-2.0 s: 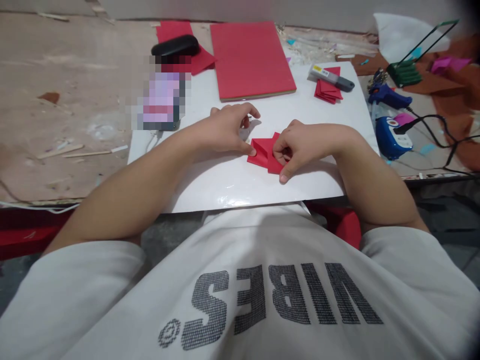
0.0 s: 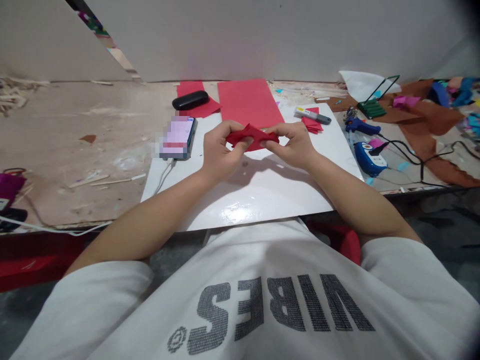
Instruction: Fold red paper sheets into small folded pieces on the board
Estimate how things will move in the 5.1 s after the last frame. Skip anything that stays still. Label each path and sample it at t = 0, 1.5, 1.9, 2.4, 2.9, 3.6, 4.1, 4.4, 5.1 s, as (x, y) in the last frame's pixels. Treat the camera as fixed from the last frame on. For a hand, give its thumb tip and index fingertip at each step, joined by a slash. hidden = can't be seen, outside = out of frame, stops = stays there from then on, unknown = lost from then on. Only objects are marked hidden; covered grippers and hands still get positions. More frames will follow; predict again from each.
partly folded red paper: (253, 137) (262, 154) (267, 154) (266, 150) (269, 142) (261, 133) (259, 136) (262, 138) (259, 144)
left hand: (253, 137)/(242, 139) (259, 134)/(256, 139) (265, 136)/(260, 139) (265, 156)/(259, 138) (269, 152)/(263, 140) (265, 133)/(250, 146) (263, 134)/(252, 145) (264, 134)/(254, 146) (268, 141)/(254, 154)
right hand: (256, 145)/(259, 142) (259, 134)/(262, 141) (263, 129)/(265, 135) (265, 127)/(265, 130) (276, 112)/(275, 114) (264, 123)/(269, 131) (274, 118)/(274, 124) (274, 117)/(274, 126) (261, 144)/(269, 140)

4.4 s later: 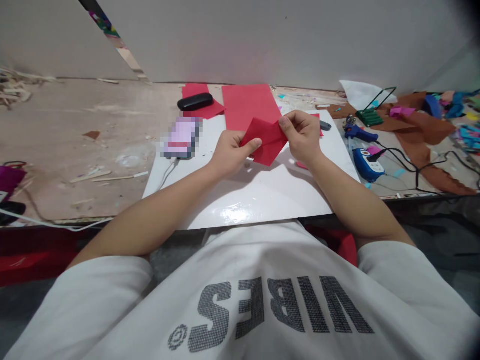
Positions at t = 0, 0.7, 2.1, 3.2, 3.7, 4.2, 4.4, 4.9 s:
partly folded red paper: (265, 140) (262, 146) (260, 136) (260, 144) (267, 143) (257, 155) (255, 156) (264, 156)
left hand: (268, 136)/(257, 148) (272, 142)/(256, 155) (262, 133)/(250, 134) (272, 147)/(261, 137) (271, 151)/(259, 124) (262, 161)/(275, 136) (261, 161)/(271, 138) (258, 166)/(263, 150)
right hand: (278, 120)/(277, 129) (264, 146)/(271, 142) (278, 125)/(277, 130) (268, 125)/(280, 142) (278, 121)/(292, 138) (244, 151)/(266, 155) (243, 154)/(268, 156) (253, 141)/(273, 146)

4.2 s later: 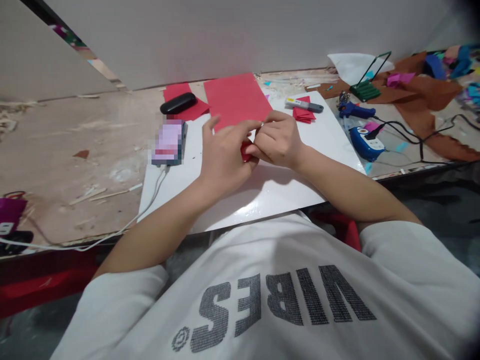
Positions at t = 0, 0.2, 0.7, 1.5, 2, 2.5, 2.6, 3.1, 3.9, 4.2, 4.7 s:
partly folded red paper: (246, 151) (245, 152) (253, 151) (235, 117) (243, 122) (243, 124) (245, 128) (248, 137) (249, 138) (249, 134) (247, 131)
left hand: (252, 156)/(261, 128) (251, 157)/(258, 130) (249, 162)/(252, 145) (222, 123)/(191, 83) (242, 132)/(223, 107) (244, 131)/(223, 115) (246, 130)/(231, 127) (239, 129)/(231, 127) (236, 137)/(239, 138) (247, 138)/(234, 126) (247, 136)/(236, 126)
right hand: (233, 149)/(257, 149) (232, 152)/(258, 150) (239, 137)/(263, 138) (252, 130)/(254, 127) (249, 124)/(253, 100) (249, 127)/(255, 120) (248, 128)/(258, 122) (248, 131)/(259, 123) (260, 134)/(262, 127) (264, 134)/(260, 132) (249, 132)/(270, 130)

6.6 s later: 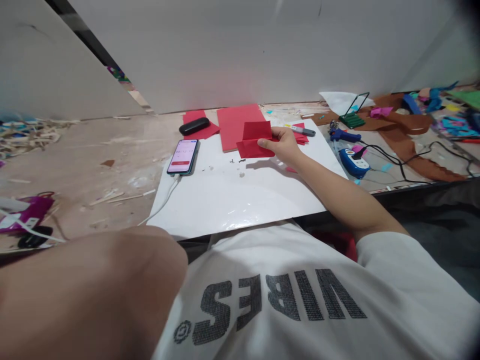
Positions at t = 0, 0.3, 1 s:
partly folded red paper: (256, 140) (254, 140) (254, 151)
right hand: (253, 143)/(256, 137) (251, 142)/(252, 136) (248, 151)/(251, 151)

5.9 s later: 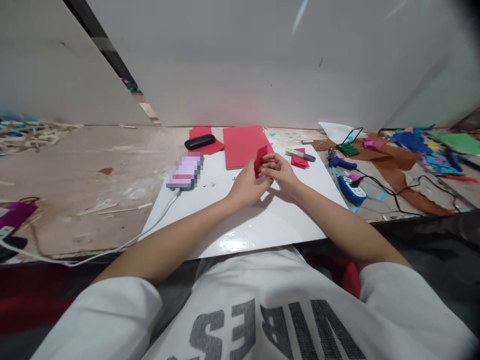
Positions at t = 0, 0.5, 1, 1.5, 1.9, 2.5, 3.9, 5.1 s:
partly folded red paper: (261, 161) (258, 167) (258, 174) (256, 170) (256, 170) (258, 175) (258, 177) (259, 169)
left hand: (270, 179)/(265, 165) (259, 165)/(254, 165) (247, 170)/(246, 165) (247, 169)/(243, 170) (259, 171)/(254, 167) (254, 173)/(256, 174) (256, 174)/(249, 182) (255, 170)/(247, 169)
right hand: (258, 172)/(265, 163) (260, 168)/(262, 163) (263, 168)/(265, 165) (262, 167)/(267, 163) (260, 170)/(259, 166) (257, 173)/(257, 174) (258, 168)/(256, 173) (259, 166)/(263, 150)

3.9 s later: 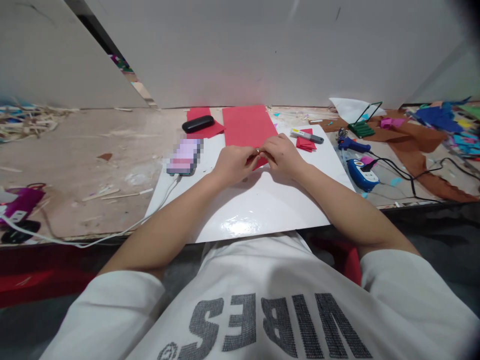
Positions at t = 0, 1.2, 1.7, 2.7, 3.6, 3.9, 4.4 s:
partly folded red paper: (260, 160) (262, 151) (260, 150) (254, 163) (259, 166) (258, 162) (256, 162)
left hand: (258, 157)/(251, 165) (257, 152)/(248, 151) (257, 152)/(251, 148) (251, 158)/(248, 157) (256, 155)/(257, 154) (255, 158)/(254, 139) (255, 151)/(256, 143)
right hand: (261, 151)/(259, 156) (261, 147)/(266, 130) (264, 144)/(262, 128) (259, 152)/(259, 150) stops

